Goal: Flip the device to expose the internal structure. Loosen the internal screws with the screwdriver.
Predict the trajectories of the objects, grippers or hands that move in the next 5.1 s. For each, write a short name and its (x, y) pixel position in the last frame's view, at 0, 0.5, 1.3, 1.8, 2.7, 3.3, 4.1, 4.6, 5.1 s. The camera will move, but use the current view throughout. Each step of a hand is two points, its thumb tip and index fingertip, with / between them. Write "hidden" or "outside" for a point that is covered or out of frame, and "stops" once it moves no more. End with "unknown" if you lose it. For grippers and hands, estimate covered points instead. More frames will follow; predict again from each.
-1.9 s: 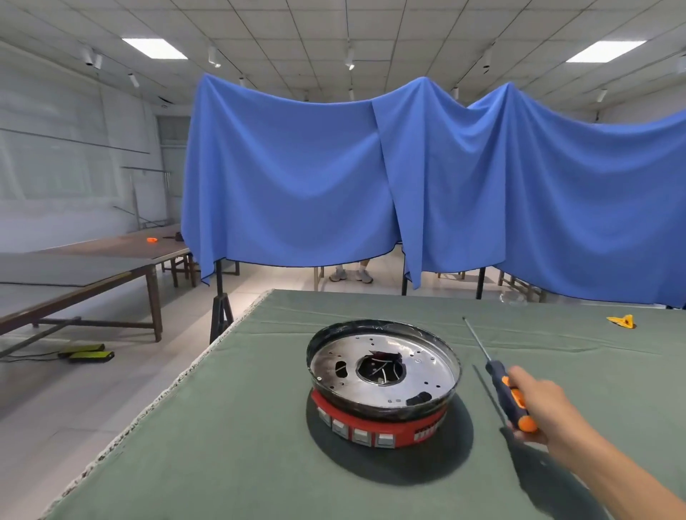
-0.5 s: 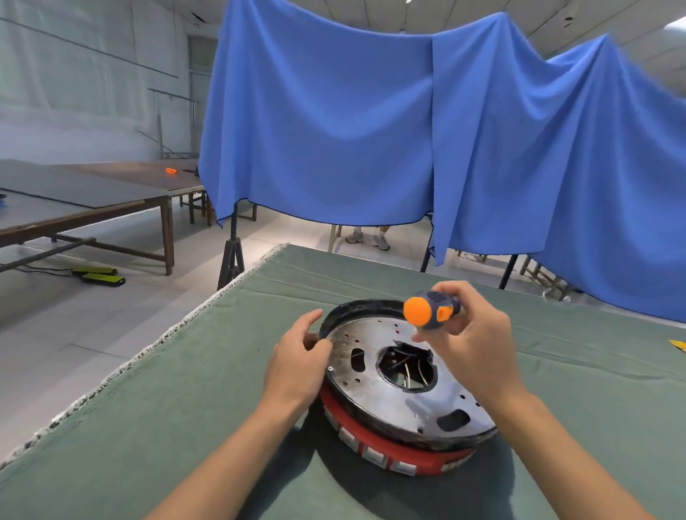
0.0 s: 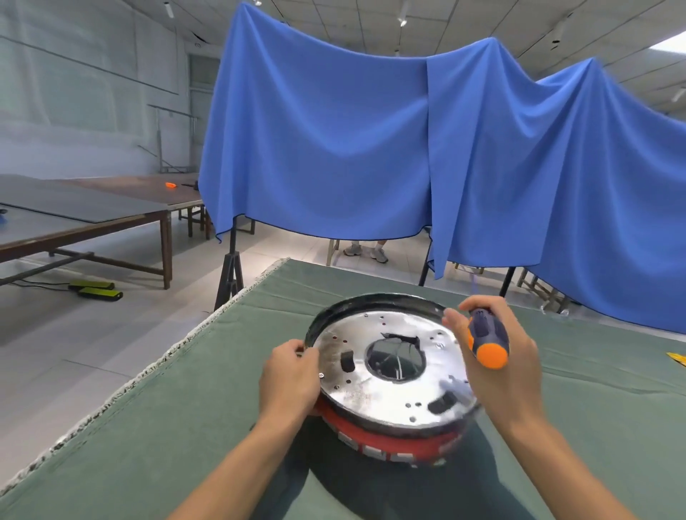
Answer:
round red and black appliance base: (392, 377) (393, 305) (408, 347) (407, 392) (420, 399) (424, 398) stops
black and orange screwdriver: (482, 327) (477, 331) (420, 360) (477, 342) (497, 311) (484, 289) (465, 282) (448, 268) (407, 261)
left hand: (311, 357)/(316, 369) (357, 365)/(384, 371) (366, 323)/(347, 320) (366, 363)/(360, 369) (368, 344)/(370, 330) (363, 356)/(373, 335) stops
right hand: (448, 313)/(461, 314) (447, 314)/(454, 319) (392, 388)/(400, 356) (449, 326)/(444, 322) (509, 274)/(491, 301) (493, 264)/(498, 284) (469, 255)/(473, 275) (453, 236)/(463, 256) (404, 225)/(427, 242)

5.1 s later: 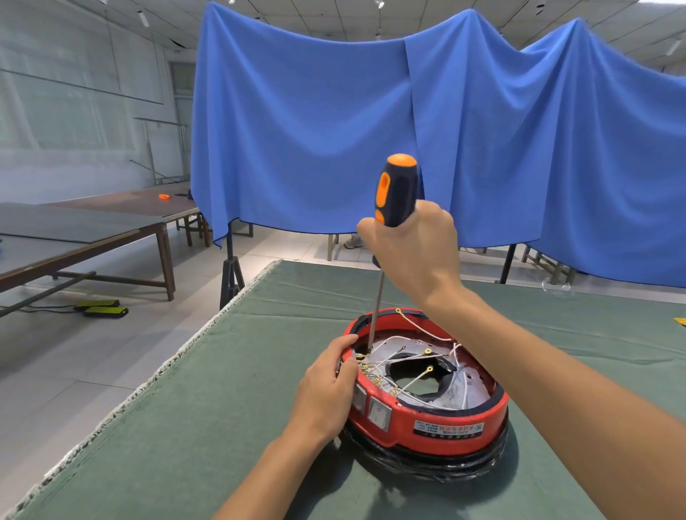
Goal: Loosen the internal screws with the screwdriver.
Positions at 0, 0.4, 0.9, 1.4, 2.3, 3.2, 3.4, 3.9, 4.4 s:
round red and black appliance base: (424, 392) (430, 393) (431, 405) (377, 420) (368, 428) (376, 420) stops
black and orange screwdriver: (383, 257) (465, 248) (482, 292) (488, 310) (517, 259) (507, 255) (510, 261) (508, 265) (469, 276)
left hand: (353, 353)/(362, 335) (389, 367)/(357, 352) (383, 362)/(354, 344) (335, 354)/(363, 323) (393, 348)/(400, 323) (388, 343)/(410, 321) (381, 340)/(408, 320) (375, 339)/(406, 319) (383, 342)/(396, 316)
right hand: (376, 220)/(400, 235) (458, 212)/(467, 244) (495, 273)/(458, 283) (478, 326)/(475, 297) (503, 226)/(508, 242) (484, 220)/(505, 246) (491, 227)/(508, 250) (487, 233)/(503, 256) (456, 252)/(452, 273)

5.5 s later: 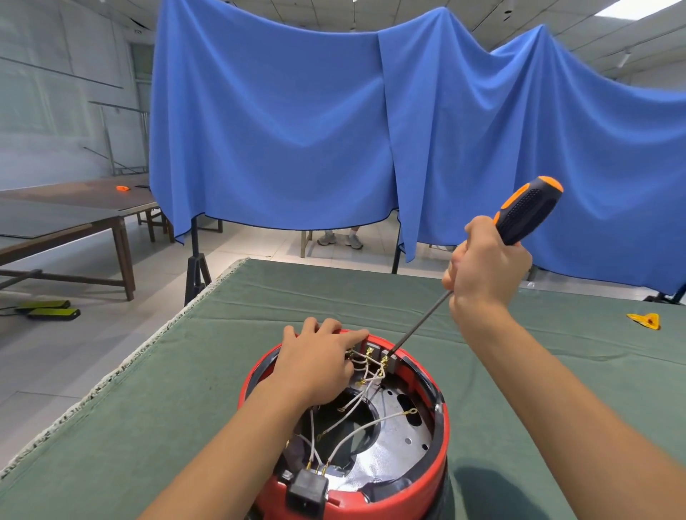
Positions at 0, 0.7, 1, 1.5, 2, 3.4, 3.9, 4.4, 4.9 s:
black and orange screwdriver: (477, 264) (458, 271) (446, 255) (473, 259) (463, 258) (480, 263) (486, 265) (490, 271) (504, 292)
right hand: (466, 229)/(483, 246) (432, 240)/(452, 261) (426, 225)/(443, 245) (462, 231)/(474, 237) (445, 226)/(468, 243) (464, 228)/(486, 251) (470, 228)/(496, 254) (479, 234)/(502, 259) (500, 262)/(515, 279)

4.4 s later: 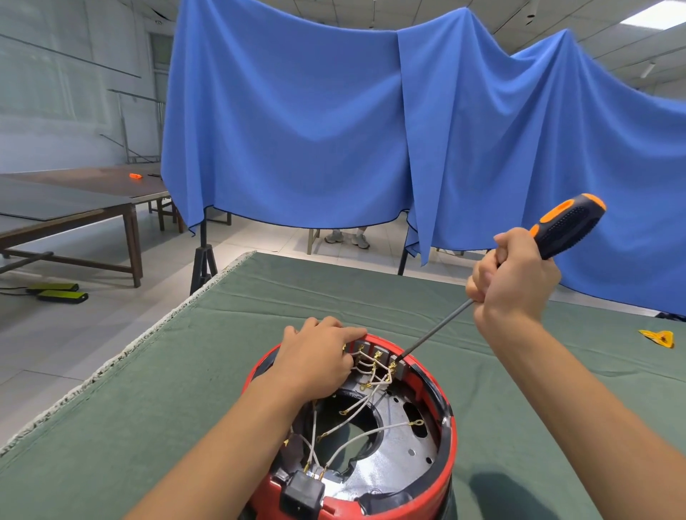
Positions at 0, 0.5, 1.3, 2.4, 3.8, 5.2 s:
black and orange screwdriver: (503, 278) (515, 300) (490, 283) (500, 282) (529, 309) (438, 260)
right hand: (494, 239)/(516, 266) (512, 269)/(527, 287) (471, 252)/(483, 266) (499, 252)/(504, 274) (533, 287)/(543, 300) (433, 228)/(454, 244)

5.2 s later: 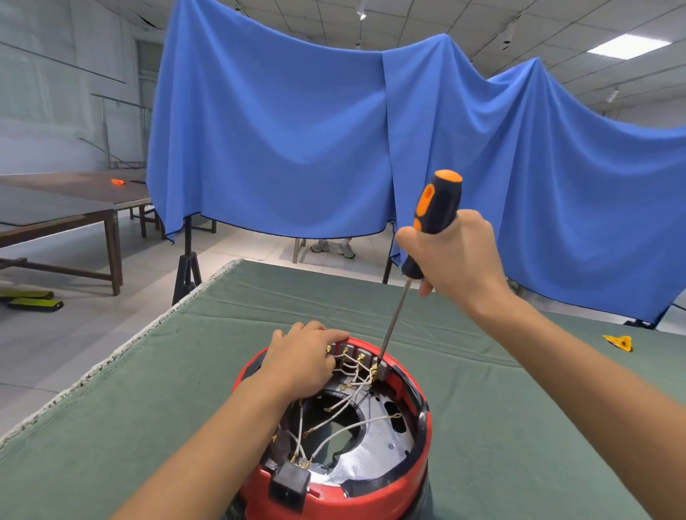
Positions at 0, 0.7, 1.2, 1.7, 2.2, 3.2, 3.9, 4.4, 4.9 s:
black and orange screwdriver: (414, 267) (466, 273) (442, 275) (413, 261) (469, 277) (425, 287) (475, 281) (465, 286) (467, 278)
right hand: (410, 239)/(428, 253) (464, 253)/(475, 258) (444, 248)/(457, 270) (409, 232)/(423, 244) (470, 255)/(479, 258) (426, 257)/(452, 276) (478, 256)/(478, 268) (466, 262)/(475, 271) (469, 246)/(478, 265)

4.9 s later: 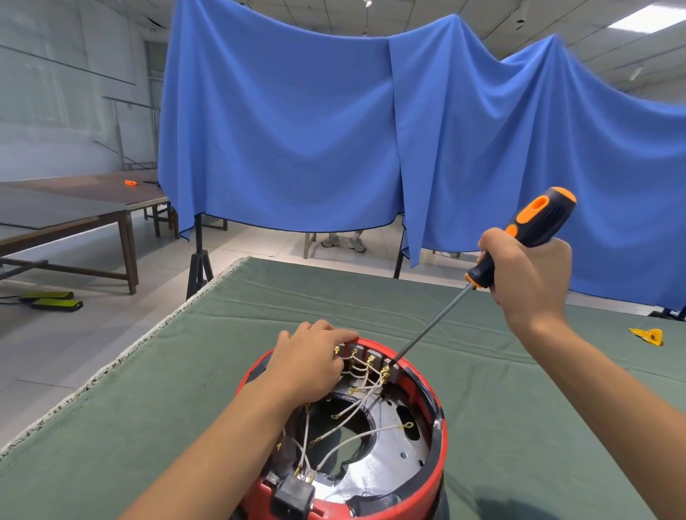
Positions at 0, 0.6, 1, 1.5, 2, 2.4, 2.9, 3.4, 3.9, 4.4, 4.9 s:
black and orange screwdriver: (482, 273) (489, 277) (476, 296) (430, 284) (486, 277) (481, 276) (488, 282) (496, 291) (504, 311) (500, 294) (497, 301)
right hand: (484, 239)/(494, 259) (497, 249)/(501, 257) (476, 270)/(487, 276) (392, 249)/(415, 274) (465, 241)/(493, 272) (460, 245)/(481, 274) (472, 250)/(498, 275) (482, 263)/(503, 280) (496, 288)/(514, 299) (489, 265)/(509, 284) (490, 273)/(510, 289)

